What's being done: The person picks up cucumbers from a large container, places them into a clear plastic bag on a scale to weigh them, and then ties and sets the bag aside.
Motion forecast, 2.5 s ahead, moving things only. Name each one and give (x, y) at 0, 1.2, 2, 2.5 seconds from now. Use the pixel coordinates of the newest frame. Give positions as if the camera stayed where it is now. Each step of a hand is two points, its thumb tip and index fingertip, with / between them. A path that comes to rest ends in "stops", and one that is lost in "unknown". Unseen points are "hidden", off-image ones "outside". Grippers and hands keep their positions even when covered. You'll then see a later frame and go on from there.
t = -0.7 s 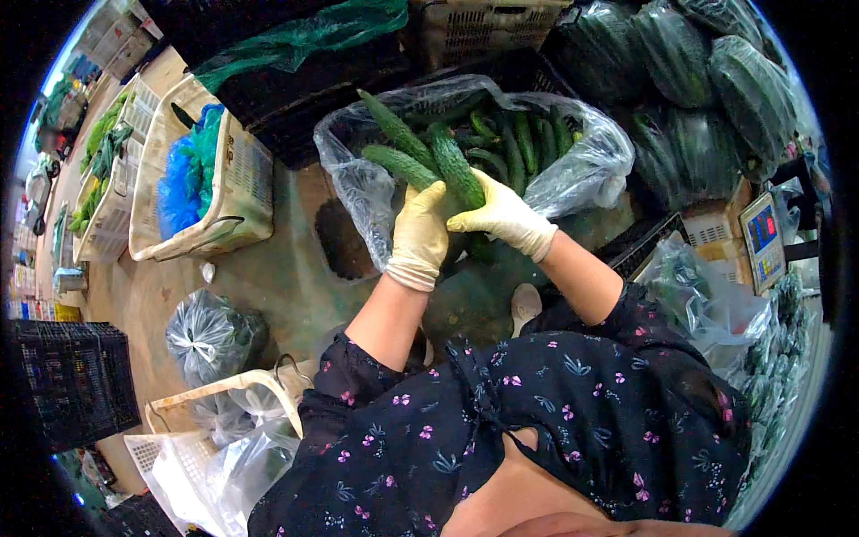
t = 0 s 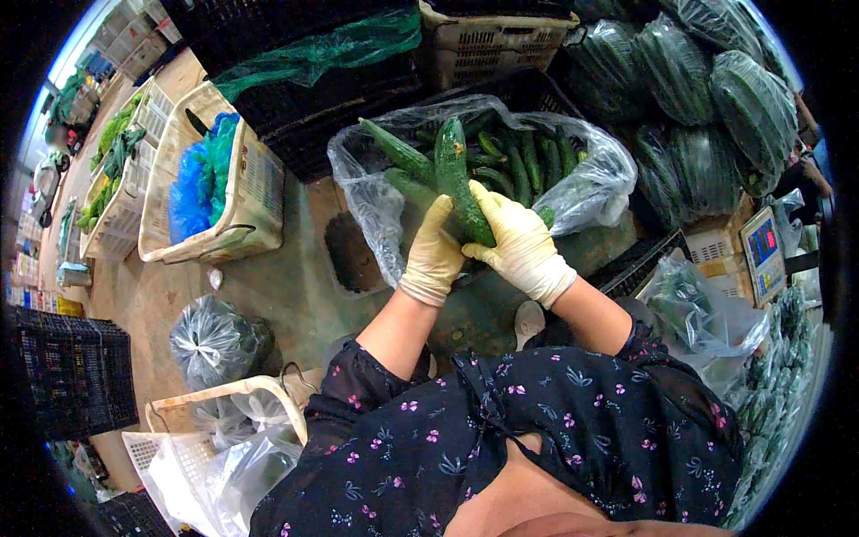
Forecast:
left hand: (444, 198)/(460, 182) (449, 220)/(460, 187) (439, 227)/(457, 188) (423, 195)/(442, 180)
right hand: (472, 250)/(477, 180) (458, 249)/(460, 176) (454, 220)/(454, 153) (493, 197)/(491, 178)

